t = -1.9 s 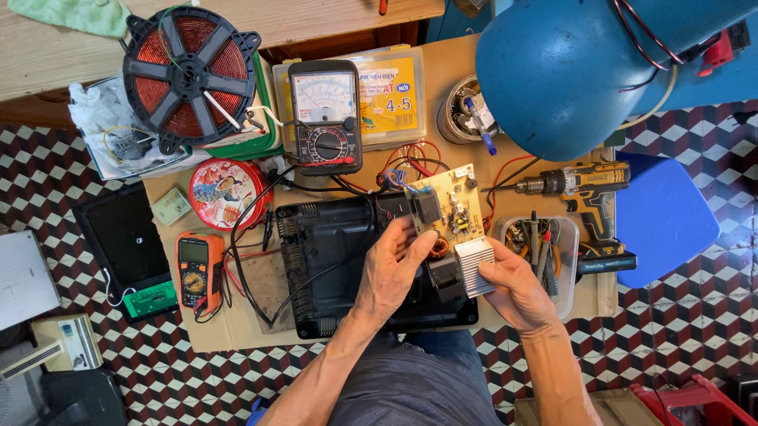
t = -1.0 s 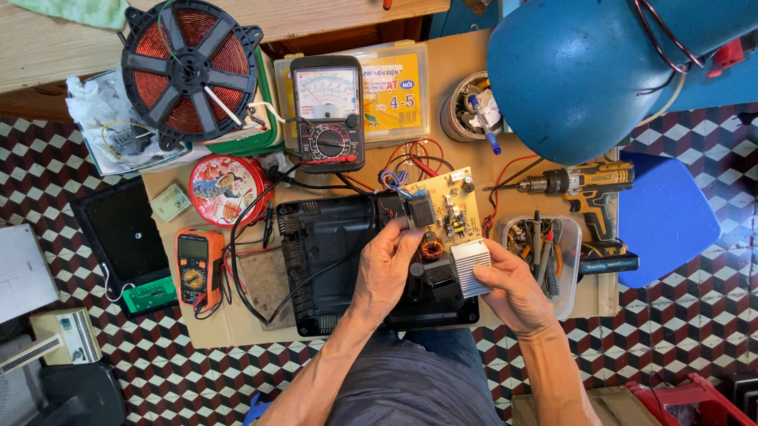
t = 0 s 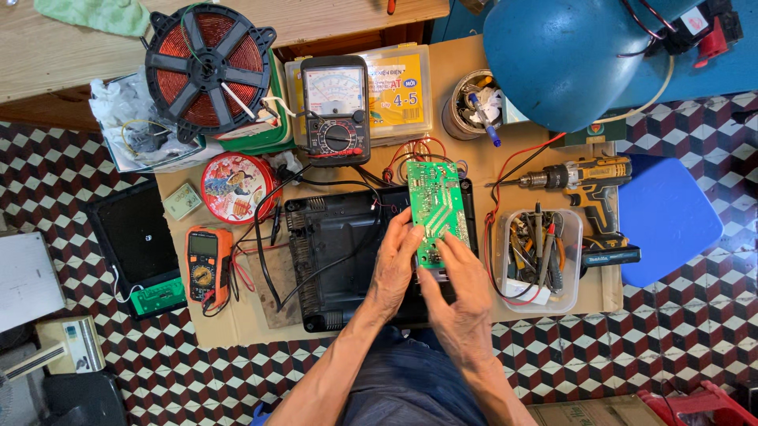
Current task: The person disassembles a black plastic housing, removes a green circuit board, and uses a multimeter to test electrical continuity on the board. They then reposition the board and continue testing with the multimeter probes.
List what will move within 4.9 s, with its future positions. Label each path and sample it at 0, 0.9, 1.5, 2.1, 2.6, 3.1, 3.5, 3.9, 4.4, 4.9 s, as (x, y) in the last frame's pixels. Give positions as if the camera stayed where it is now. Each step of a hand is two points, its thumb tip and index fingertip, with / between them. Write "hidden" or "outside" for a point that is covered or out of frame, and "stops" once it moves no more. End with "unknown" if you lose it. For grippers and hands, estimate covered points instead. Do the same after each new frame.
green circuit board with heatsink: (437, 215) (433, 245) (344, 279) (205, 325) (198, 313) (262, 273) (324, 272) (297, 286) (267, 272) (272, 268)
black plastic housing with fan: (377, 258) (377, 258) (377, 258) (380, 246) (361, 259) (356, 267) (335, 280) stops
left hand: (419, 229)/(422, 209) (403, 267)/(411, 240) (322, 293)/(330, 272) (176, 348)/(182, 324) (170, 338)/(175, 313) (230, 293)/(237, 270) (297, 281)/(305, 262) (268, 296)/(276, 277) (243, 287)/(247, 272) (245, 280)/(251, 265)
right hand: (427, 272)/(449, 238) (444, 278)/(455, 243) (374, 310)/(370, 274) (463, 243)/(468, 229) (449, 270)/(448, 238) (446, 275)/(447, 242) (442, 258)/(445, 235) (454, 163)/(461, 142) (447, 231)/(455, 228) (437, 221)/(453, 211)

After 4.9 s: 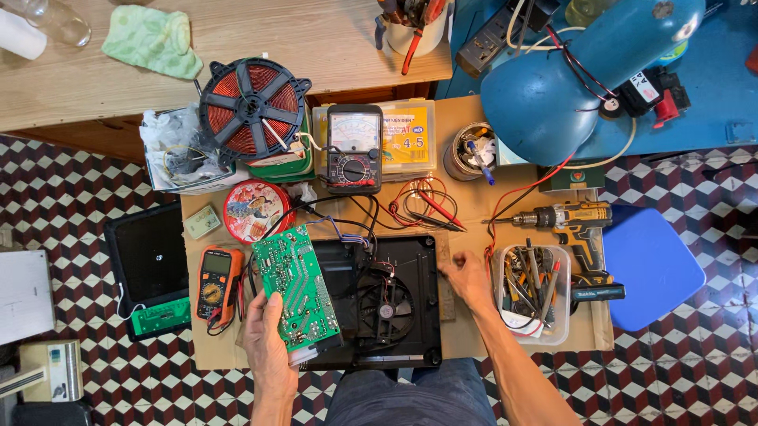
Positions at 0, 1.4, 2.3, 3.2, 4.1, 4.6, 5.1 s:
green circuit board with heatsink: (296, 290) (284, 311) (343, 303) (306, 323) (277, 366) (295, 366) (309, 329)
black plastic housing with fan: (351, 303) (351, 303) (351, 303) (351, 303) (351, 303) (335, 325) (364, 295)
left hand: (272, 298)/(276, 287) (264, 319)/(269, 305) (319, 308)/(324, 294) (281, 331)/(287, 317) (255, 378)/(259, 364) (272, 381)/(278, 368) (287, 335)/(292, 323)
right hand: (440, 266)/(455, 259) (422, 298)/(450, 265) (457, 314)/(458, 315) (432, 262)/(426, 241) (367, 255)/(359, 238) (288, 274)/(294, 249) (459, 309)/(452, 318)

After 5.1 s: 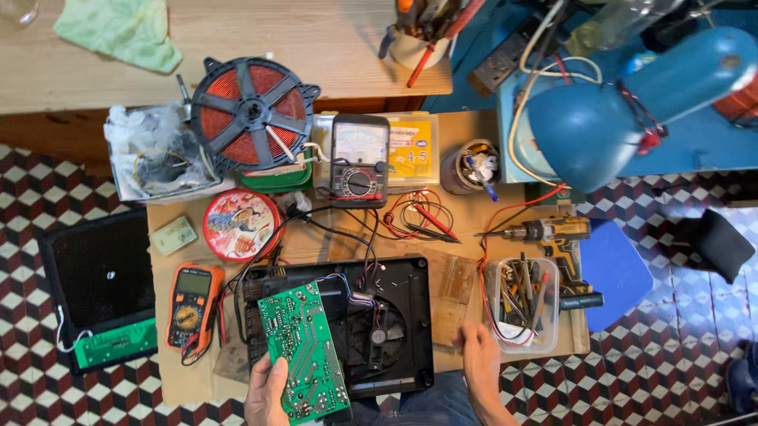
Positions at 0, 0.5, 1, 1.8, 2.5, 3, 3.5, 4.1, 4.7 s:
green circuit board with heatsink: (303, 353) (349, 324) (341, 324) (377, 290) (472, 223) (474, 221) (454, 223) stops
round tin can of scraps: (471, 167) (471, 167) (480, 157) (469, 234) hidden hidden hidden hidden hidden
blue and white pen: (484, 182) (484, 182) (484, 182) (488, 255) (544, 277) (593, 264) (576, 219) (415, 49) hidden
left hand: (281, 362)/(283, 347) (333, 330)/(335, 314) (320, 340)/(323, 323) (360, 306)/(364, 289) (481, 235)/(474, 221) (491, 229)/(477, 222) (463, 232)/(448, 225) (447, 235)/(427, 225) (433, 236)/(415, 227)
right hand: (456, 319)/(448, 328) (471, 291)/(465, 295) (469, 183)/(482, 169) (466, 270)/(474, 259) (578, 300)/(568, 291) (644, 285)/(634, 274) (633, 251)/(626, 229) (424, 59)/(428, 39) outside

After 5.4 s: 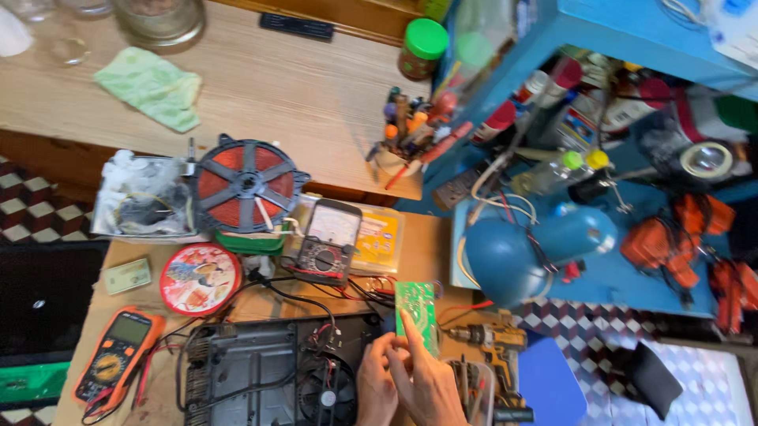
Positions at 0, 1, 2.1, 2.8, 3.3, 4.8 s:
green circuit board with heatsink: (416, 317) (455, 323) stops
orange soldering gun: (734, 290) (734, 290) (752, 300) outside outside outside
left hand: (400, 355)/(393, 341) (394, 341)/(375, 331) (535, 358)/(507, 342) outside outside outside
right hand: (391, 349)/(409, 302) (693, 348)/(674, 338) (724, 312)/(737, 316) outside outside outside

